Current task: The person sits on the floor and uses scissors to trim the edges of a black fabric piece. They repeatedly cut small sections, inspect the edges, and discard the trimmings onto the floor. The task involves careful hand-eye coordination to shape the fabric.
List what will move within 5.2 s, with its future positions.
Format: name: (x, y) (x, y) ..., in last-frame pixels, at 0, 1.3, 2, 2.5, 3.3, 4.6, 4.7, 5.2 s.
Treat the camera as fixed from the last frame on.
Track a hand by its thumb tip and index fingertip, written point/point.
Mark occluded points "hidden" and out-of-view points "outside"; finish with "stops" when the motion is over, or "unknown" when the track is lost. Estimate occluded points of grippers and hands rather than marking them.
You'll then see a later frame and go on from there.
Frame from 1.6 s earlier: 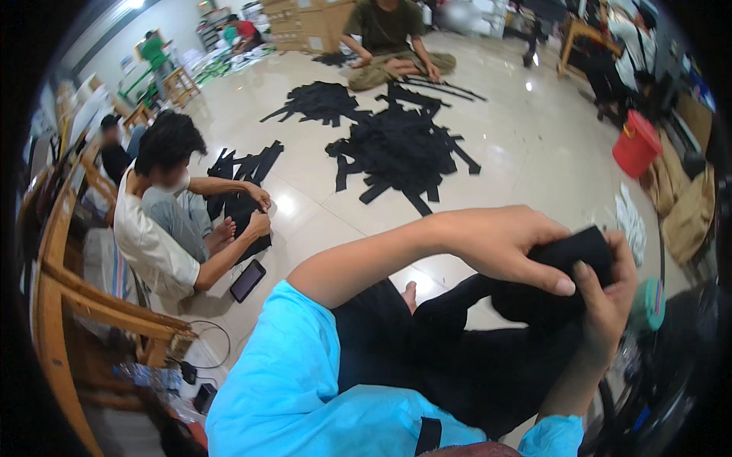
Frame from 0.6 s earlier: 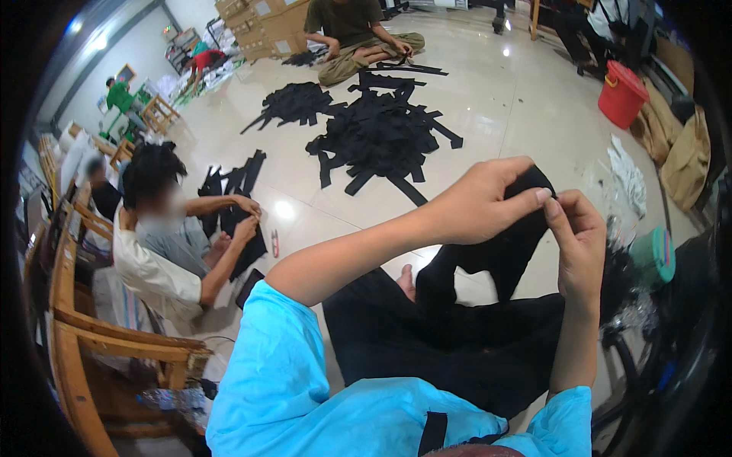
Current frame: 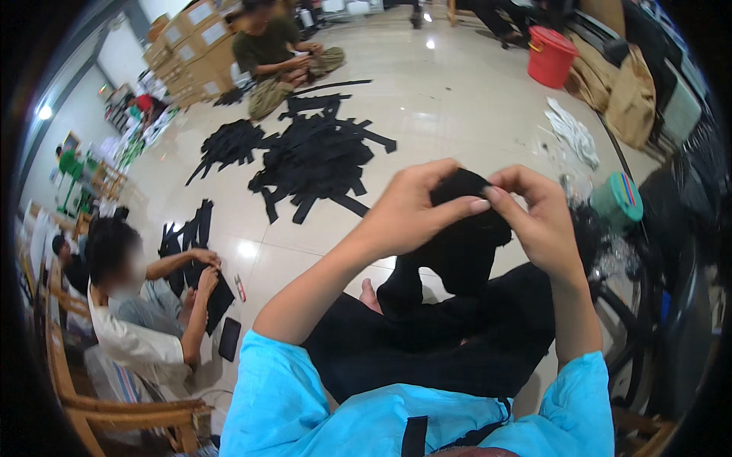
black fabric piece: (457, 240) (427, 235) (434, 243) (430, 240) (434, 239) (444, 250) (441, 249) (431, 252)
left hand: (480, 195)/(473, 190) (437, 204)/(433, 210) (442, 215)/(439, 215) (439, 208)/(438, 210) (436, 209)/(435, 212) (452, 234)/(450, 237) (450, 235)/(447, 237) (445, 238)/(437, 238)
right hand: (490, 189)/(486, 187) (447, 213)/(441, 216) (459, 204)/(457, 207) (450, 204)/(449, 210) (454, 204)/(452, 211) (491, 178)/(489, 185) (491, 176)/(489, 185) (504, 174)/(504, 179)

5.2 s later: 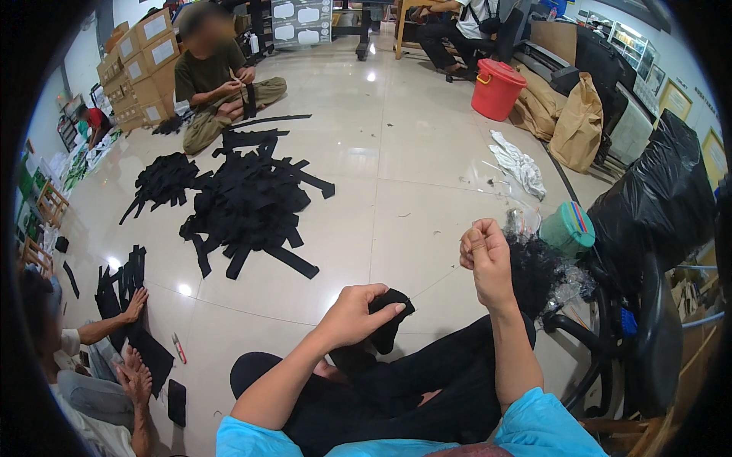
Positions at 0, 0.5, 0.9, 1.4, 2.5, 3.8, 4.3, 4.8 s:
black fabric piece: (384, 322) (383, 315) (379, 322) (380, 322) (384, 326) (366, 314) (368, 316) (375, 320)
left hand: (399, 307)/(389, 305) (398, 302)/(392, 301) (395, 302)/(390, 300) (396, 304)/(393, 302) (401, 305)/(398, 302) (381, 291)/(378, 293) (385, 292)/(381, 295) (394, 293)/(390, 294)
right hand: (464, 235)/(463, 239) (443, 252)/(460, 270) (458, 233)/(455, 237) (421, 278)/(436, 293) (467, 253)/(472, 264) (468, 249)/(484, 266) (450, 252)/(446, 259) (462, 243)/(466, 256)

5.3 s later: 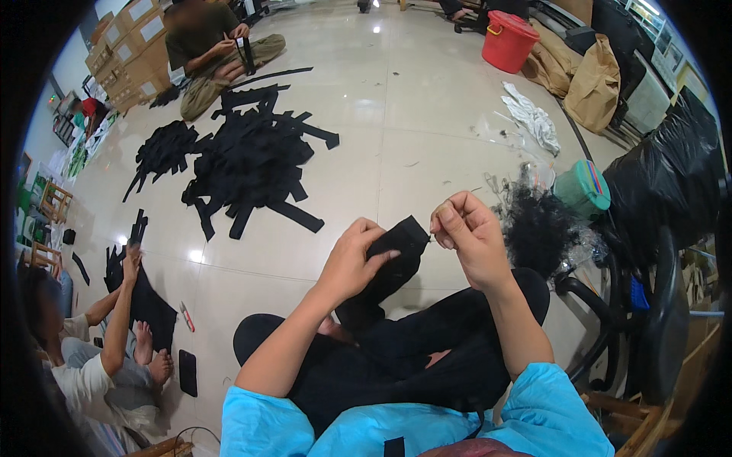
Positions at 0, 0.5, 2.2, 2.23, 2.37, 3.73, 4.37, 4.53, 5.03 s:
black fabric piece: (387, 268) (410, 276) (355, 263) (355, 263) (354, 258) (341, 259) (352, 262) (361, 261) (367, 289)
left hand: (393, 255)/(388, 240) (408, 288)/(410, 277) (347, 214)/(349, 221) (346, 214)/(349, 220) (346, 211)/(348, 216) (342, 209)/(343, 214) (352, 215)/(353, 221) (358, 216)/(358, 222) (392, 249)/(394, 248)
right hand: (448, 205)/(443, 215) (512, 173)/(509, 190) (572, 220)/(570, 224) (575, 217)/(573, 221) (580, 212)/(580, 215) (574, 197)/(579, 207) (574, 198)/(567, 206) (581, 188)/(582, 187) (393, 290)/(397, 263)

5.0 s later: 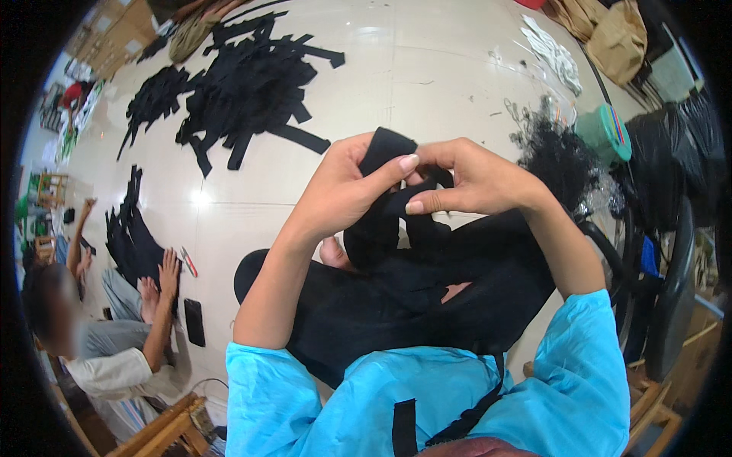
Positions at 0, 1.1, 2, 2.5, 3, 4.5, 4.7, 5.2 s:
black fabric piece: (383, 211) (396, 185) (409, 190) (409, 185) (396, 199) (388, 197) (392, 194) (395, 203)
left hand: (415, 162)/(416, 162) (405, 135)/(417, 145) (405, 140)/(417, 143) (408, 147)/(415, 148) (422, 170)/(419, 174) (418, 157)/(415, 154) (415, 160)/(411, 160) (422, 173)/(414, 173)
right hand: (415, 211)/(417, 181) (442, 145)/(433, 152) (435, 153)/(430, 156) (435, 140)/(427, 143) (451, 124)/(446, 128) (429, 141)/(428, 148) (431, 140)/(428, 148) (477, 103)/(477, 113)

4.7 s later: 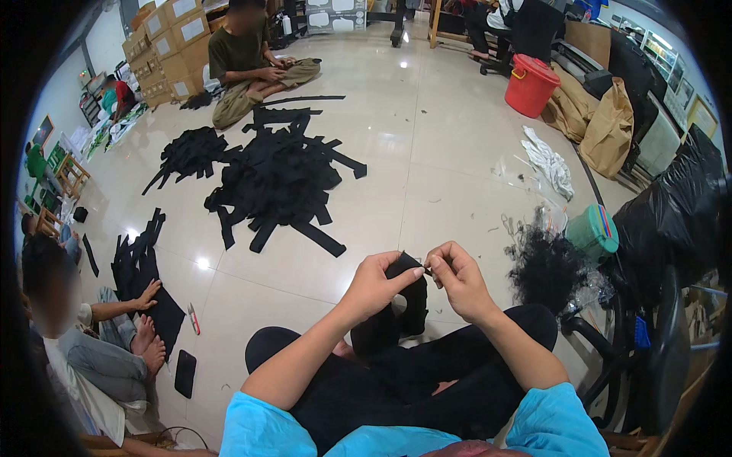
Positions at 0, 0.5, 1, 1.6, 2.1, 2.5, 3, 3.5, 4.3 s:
black fabric piece: (398, 299) (400, 307) (402, 310) (392, 305) (401, 310) (392, 309) (395, 307) (396, 317) (395, 303)
left hand: (420, 273)/(416, 273) (424, 284)/(417, 284) (425, 285)/(418, 288) (418, 276)/(413, 279) (427, 287)/(422, 285) (415, 290)/(408, 288) (420, 287)/(412, 290) (421, 295)/(419, 292) (412, 270)/(408, 262)
right hand: (434, 258)/(431, 264) (473, 228)/(472, 236) (513, 207)/(508, 213) (447, 272)/(463, 278) (473, 231)/(470, 237) (431, 286)/(446, 292) (494, 218)/(485, 232) (449, 265)/(472, 273) (425, 282)/(448, 283)

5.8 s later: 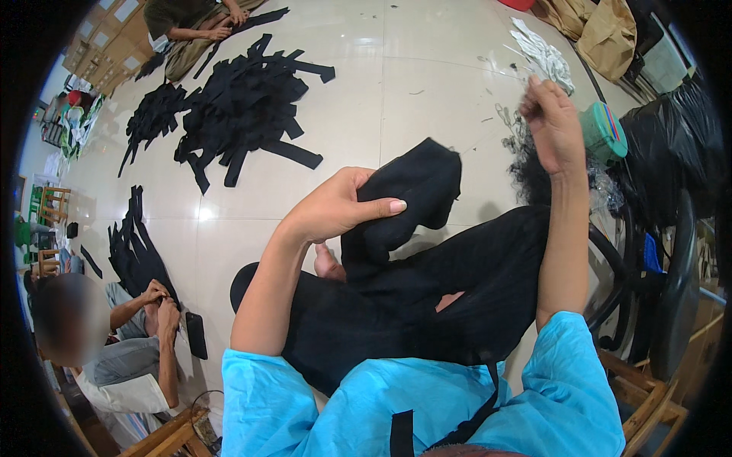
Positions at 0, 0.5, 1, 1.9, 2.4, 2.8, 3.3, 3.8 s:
black fabric piece: (403, 200) (359, 202) (345, 176) (388, 228) (379, 231) (388, 223) (373, 212) (366, 211)
left hand: (404, 207)/(396, 204) (372, 169)/(369, 173) (347, 150)/(340, 159) (400, 211)/(401, 211) (403, 201)/(390, 210) (403, 200)/(397, 195) (391, 194)/(385, 193) (383, 167)/(380, 179)
right hand: (536, 78)/(538, 92) (413, 187)/(442, 185) (519, 94)/(535, 118) (426, 156)/(440, 165) (424, 202)/(460, 204) (451, 170)/(493, 174) (543, 108)/(554, 129) (418, 155)/(422, 153)

